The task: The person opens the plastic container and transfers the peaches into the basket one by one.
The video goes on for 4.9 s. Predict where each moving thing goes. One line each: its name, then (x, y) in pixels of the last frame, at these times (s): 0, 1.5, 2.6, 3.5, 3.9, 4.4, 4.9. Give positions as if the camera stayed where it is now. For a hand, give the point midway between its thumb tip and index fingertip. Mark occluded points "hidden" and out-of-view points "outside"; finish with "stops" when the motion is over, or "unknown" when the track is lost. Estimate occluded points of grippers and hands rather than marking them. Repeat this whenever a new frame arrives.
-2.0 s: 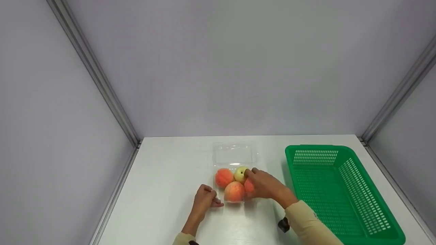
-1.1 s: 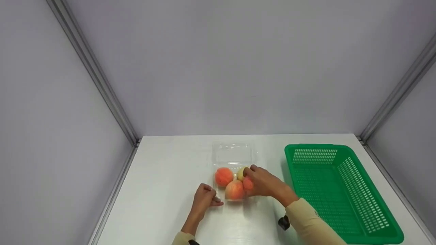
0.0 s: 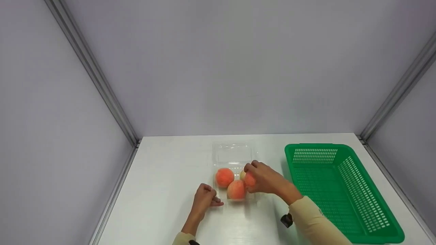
orange-red peach: (253, 180) (260, 174) (264, 169) (271, 166) (274, 164) (278, 161) (281, 160)
right hand: (246, 179) (253, 173) (258, 168) (264, 166) (268, 163) (272, 161) (274, 159)

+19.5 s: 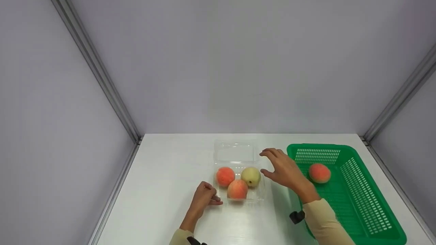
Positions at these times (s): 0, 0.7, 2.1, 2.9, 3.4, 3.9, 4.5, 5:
right hand: (261, 162) (254, 167) (248, 174) (246, 176) (246, 176) (247, 177) (245, 180) (246, 181)

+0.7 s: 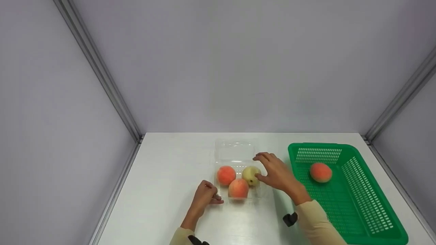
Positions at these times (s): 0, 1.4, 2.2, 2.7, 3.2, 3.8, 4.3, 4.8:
right hand: (255, 166) (249, 173) (247, 175) (247, 175) (248, 176) (246, 179) stops

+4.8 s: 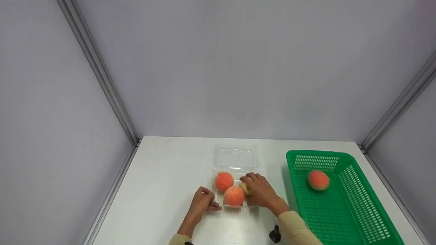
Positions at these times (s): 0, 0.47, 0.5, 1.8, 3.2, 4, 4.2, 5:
pale yellow round fruit: (247, 188) (247, 188) (247, 188) (248, 186) (250, 183) (251, 180) (253, 180) (256, 177)
right hand: (243, 187) (243, 187) (243, 187) (244, 184) (245, 184) (247, 180) (249, 181) (252, 178)

